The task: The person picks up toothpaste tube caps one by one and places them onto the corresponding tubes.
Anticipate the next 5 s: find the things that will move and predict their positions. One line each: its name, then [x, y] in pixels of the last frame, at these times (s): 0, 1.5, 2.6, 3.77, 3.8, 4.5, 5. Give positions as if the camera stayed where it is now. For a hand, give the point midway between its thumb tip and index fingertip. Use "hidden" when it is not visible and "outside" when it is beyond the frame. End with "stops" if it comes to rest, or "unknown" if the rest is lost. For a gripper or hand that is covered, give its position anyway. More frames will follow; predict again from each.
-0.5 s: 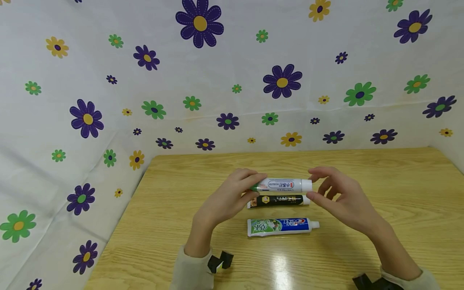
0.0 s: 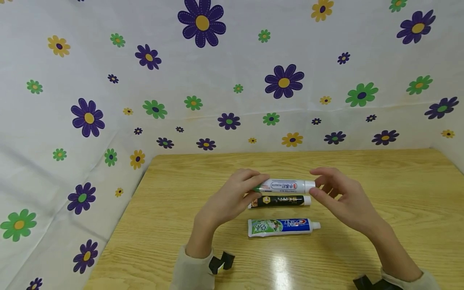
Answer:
white and green toothpaste tube: [279, 185] [279, 186] [281, 184] [290, 177] [290, 176] [279, 169] [278, 170]
white toothpaste cap: [310, 186] [311, 187] [317, 185] [325, 176] [325, 175] [314, 169] [310, 172]
left hand: [256, 184] [257, 185] [255, 183] [257, 177] [257, 177] [250, 166] [242, 164]
right hand: [300, 181] [298, 184] [302, 181] [311, 170] [310, 170] [301, 166] [296, 172]

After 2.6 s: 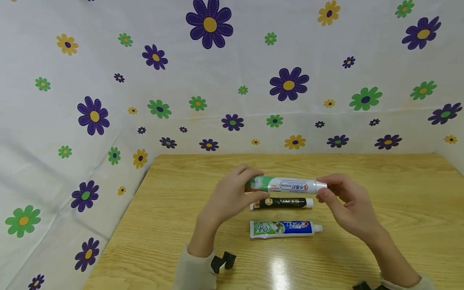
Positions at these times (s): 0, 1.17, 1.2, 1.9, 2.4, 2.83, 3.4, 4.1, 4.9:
white and green toothpaste tube: [285, 185] [293, 179] [293, 178] [283, 171] [282, 172] [280, 180] stops
white toothpaste cap: [321, 188] [329, 178] [329, 178] [317, 171] [313, 175] [308, 179] stops
left hand: [258, 184] [260, 179] [260, 178] [253, 167] [245, 165] [251, 174] [253, 177] stops
right hand: [305, 183] [314, 173] [314, 172] [304, 168] [299, 174] [295, 177] [296, 180] stops

